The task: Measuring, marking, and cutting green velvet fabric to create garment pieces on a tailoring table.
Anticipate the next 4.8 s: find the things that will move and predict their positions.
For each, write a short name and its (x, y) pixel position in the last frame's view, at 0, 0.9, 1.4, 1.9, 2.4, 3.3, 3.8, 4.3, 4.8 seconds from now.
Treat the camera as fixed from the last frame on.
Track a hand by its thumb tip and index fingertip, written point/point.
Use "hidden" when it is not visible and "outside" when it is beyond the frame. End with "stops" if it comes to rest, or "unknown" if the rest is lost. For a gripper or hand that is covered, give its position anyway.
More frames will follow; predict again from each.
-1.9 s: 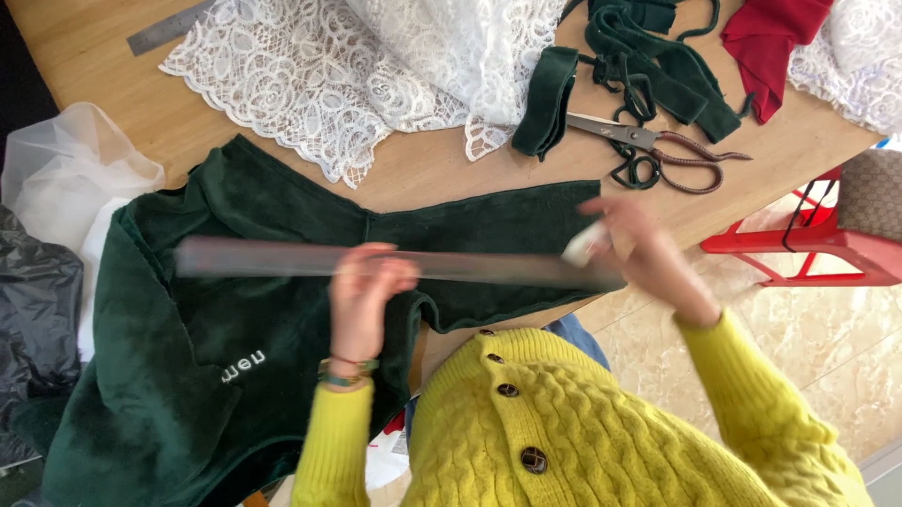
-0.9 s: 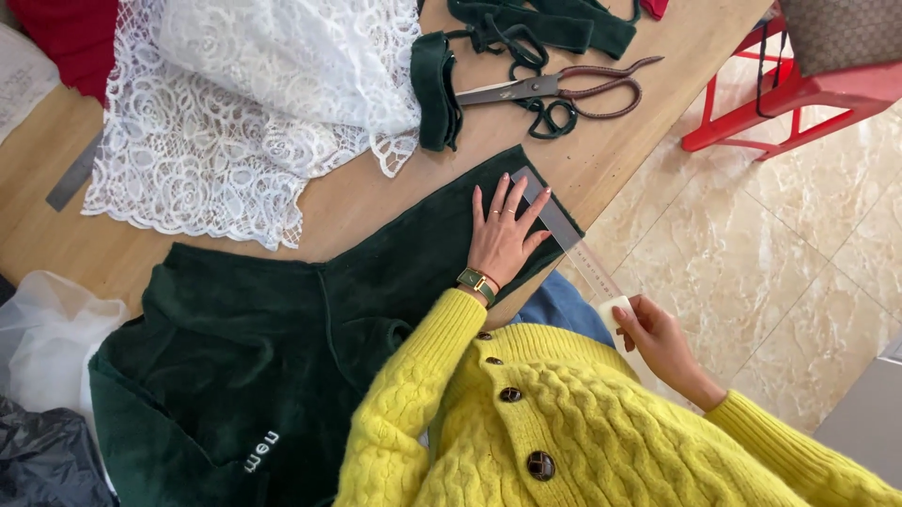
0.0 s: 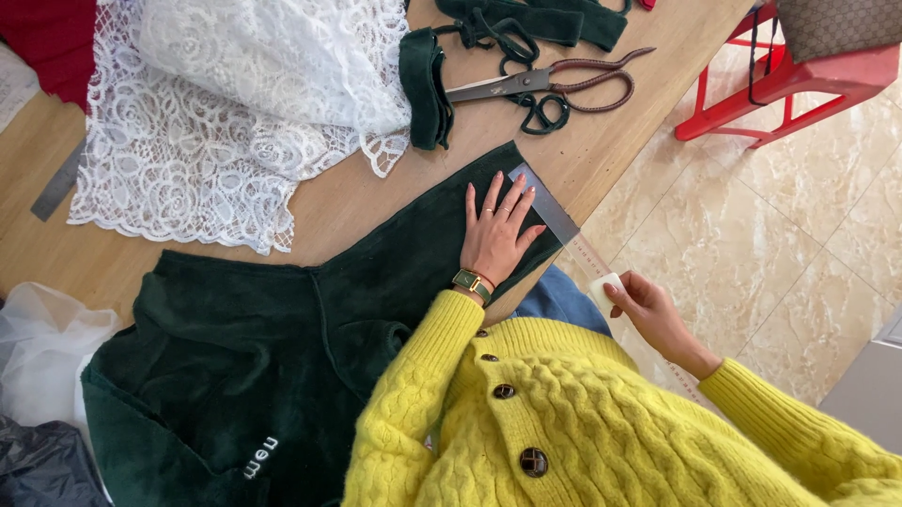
long clear plastic ruler: (598, 270) (587, 266) (587, 264) (589, 264) (587, 260) (444, 288) (408, 267) (382, 275) (388, 267)
white square tailor's chalk: (607, 290) (524, 157) (546, 140) (524, 157) (528, 199) (537, 277) (512, 150) (520, 159) (514, 164)
left hand: (544, 226)/(534, 187) (544, 225)/(530, 187) (543, 225)/(532, 188) (544, 224)/(531, 188) (544, 224)/(532, 188) (392, 282)/(420, 272) (301, 339)/(300, 332) (299, 331)/(282, 328) (306, 324)/(291, 323)
right hand: (611, 289)/(609, 296) (523, 161)/(531, 152) (547, 147)/(556, 143) (527, 158)/(527, 152) (548, 153)/(554, 150) (536, 281)/(536, 282) (514, 148)/(519, 147) (523, 159)/(524, 152) (516, 163)/(524, 158)

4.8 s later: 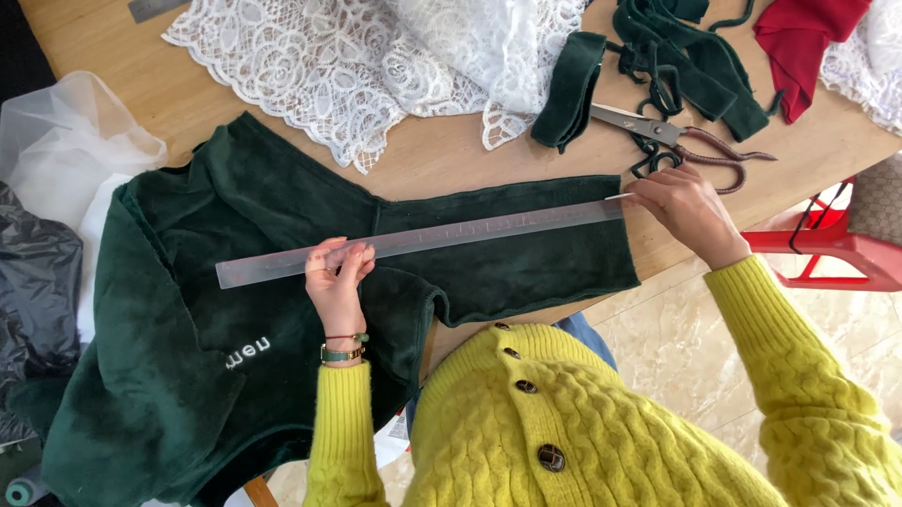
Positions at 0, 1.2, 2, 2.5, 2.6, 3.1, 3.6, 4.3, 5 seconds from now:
long clear plastic ruler: (458, 234) (461, 232) (447, 248) (464, 234) (465, 234) (466, 231) (456, 232) (482, 268) (460, 260)
white square tailor's chalk: (620, 197) (461, 216) (594, 180) (608, 198) (610, 198) (471, 214) (412, 164) (448, 139) (448, 139)
left hand: (358, 248)/(343, 240) (359, 237)/(349, 230) (347, 261)/(337, 256) (368, 248)/(356, 244) (367, 246)/(355, 242) (367, 236)/(356, 234) (363, 235)/(359, 235) (393, 285)/(399, 285) (355, 266)/(363, 261)
right hand: (624, 197)/(631, 197) (461, 219)/(463, 221) (590, 188)/(605, 188) (612, 197)/(611, 192) (612, 197)/(615, 194) (466, 216)/(465, 218) (407, 165)/(411, 154) (375, 233)/(394, 226) (387, 244)/(380, 226)

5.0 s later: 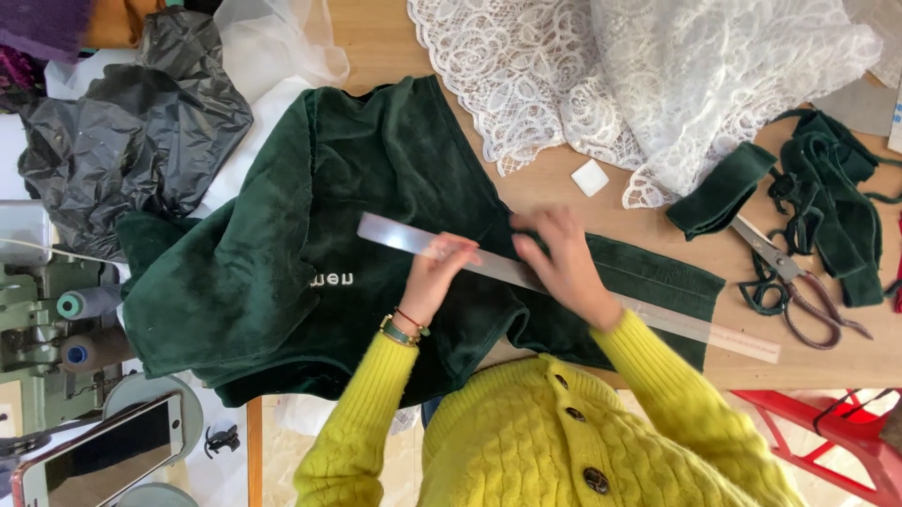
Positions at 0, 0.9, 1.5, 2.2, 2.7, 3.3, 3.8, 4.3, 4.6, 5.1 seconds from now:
long clear plastic ruler: (567, 287) (646, 264) (647, 261) (650, 260) (652, 262) (651, 260) (574, 248) (504, 249) (499, 243) (497, 238)
green velvet top with white lettering: (381, 246) (415, 278) (416, 288) (417, 268) stops
left hand: (470, 248)/(476, 246) (428, 186)/(383, 174) (455, 221)/(451, 221) (428, 145)/(408, 121) (399, 152)/(375, 128) (479, 199)/(470, 154) (502, 230)/(492, 184) (423, 196)/(407, 183) (420, 193)/(408, 194) (423, 204)/(407, 193)
right hand: (515, 242)/(514, 224) (650, 265)/(654, 260) (652, 265)/(655, 260) (653, 261)/(657, 259) (653, 264)/(657, 260) (652, 264)/(656, 260) (599, 274)/(605, 265) (584, 177)/(609, 157) (582, 181)/(608, 162) (582, 187)/(599, 173)

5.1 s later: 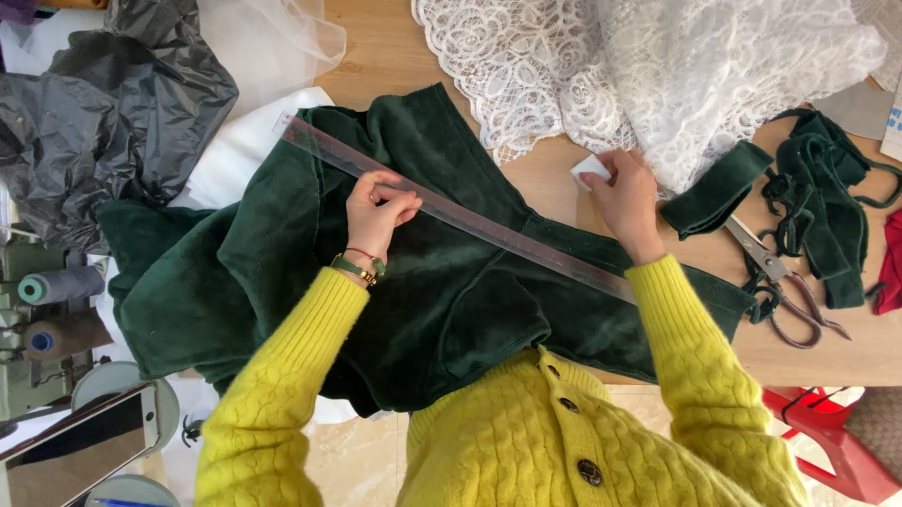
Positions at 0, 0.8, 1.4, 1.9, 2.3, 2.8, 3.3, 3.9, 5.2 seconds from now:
long clear plastic ruler: (490, 231) (486, 222) (482, 207) (485, 209) (483, 206) (489, 214) (491, 214) (487, 215) (615, 220)
white square tailor's chalk: (589, 170) (522, 222) (504, 201) (467, 129) (490, 175) (469, 152) (481, 151) (464, 140) (532, 26)
left hand: (415, 193)/(398, 180) (423, 170)/(413, 159) (433, 152)/(425, 140) (441, 152)/(429, 140) (427, 127)/(416, 115) (432, 124)/(422, 113) (433, 121)/(422, 112) (441, 128)/(432, 125) (499, 157)/(483, 128)
right hand: (579, 181)/(597, 167) (525, 224)/(533, 235) (504, 199)/(517, 210) (465, 133)/(473, 144) (491, 171)/(503, 181) (467, 151)/(478, 158) (479, 150)/(493, 158) (461, 139)/(471, 144) (653, 250)/(657, 221)

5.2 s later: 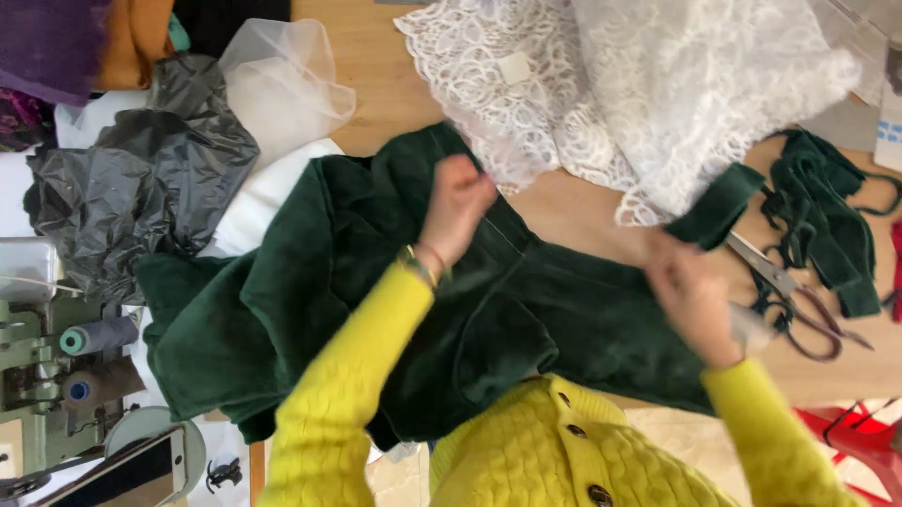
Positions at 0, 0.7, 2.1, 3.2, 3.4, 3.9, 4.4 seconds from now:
long clear plastic ruler: (613, 242) (697, 181) stops
green velvet top with white lettering: (416, 289) (416, 289) (416, 289) (460, 299) (463, 313) (469, 297) (498, 279)
large tailor's scissors: (786, 286) (791, 289) (869, 314) (845, 299) stops
left hand: (495, 191)/(479, 165) (693, 375)/(682, 324) (758, 375)/(744, 348) (432, 425)/(399, 424) (516, 426)/(505, 403) (429, 415)/(402, 420) (345, 427)/(313, 415)
right hand: (652, 269)/(653, 241) (792, 325)/(794, 297) (889, 353)/(878, 321) (549, 456)/(531, 411) (513, 457)/(520, 380) (590, 323)/(591, 306) (631, 248)/(623, 244)

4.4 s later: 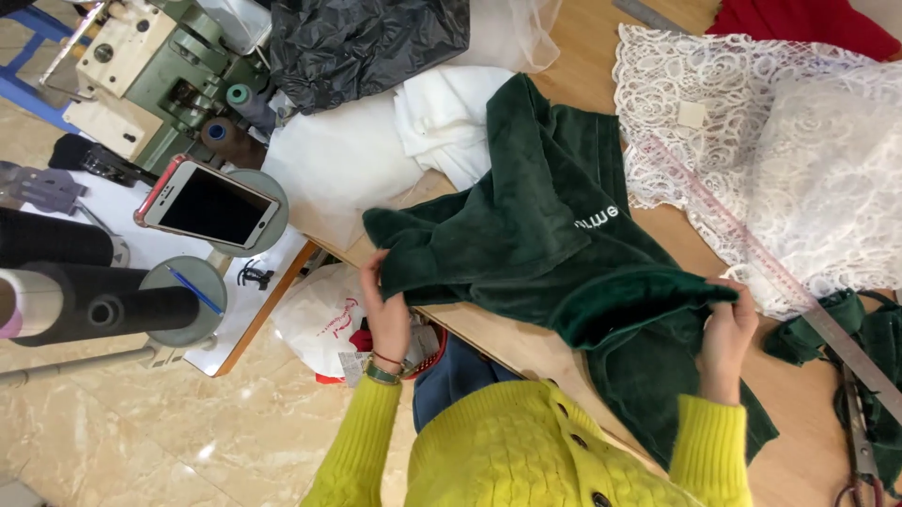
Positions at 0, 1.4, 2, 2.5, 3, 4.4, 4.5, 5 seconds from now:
green velvet top with white lettering: (578, 261) (661, 314) (624, 315) (617, 311) (657, 285) (639, 277) (638, 273) (542, 264)
left hand: (404, 278)/(387, 252) (631, 352)/(608, 302) (532, 348)/(540, 326) (662, 240)/(660, 188) (515, 49)/(519, 31) (508, 97)/(509, 91) (501, 92)/(504, 79) (340, 45)/(338, 62)
right hand: (716, 296)/(713, 287) (826, 430)/(846, 394) (742, 486)/(742, 457) (734, 348)/(736, 324) (878, 444)/(900, 422) outside outside outside

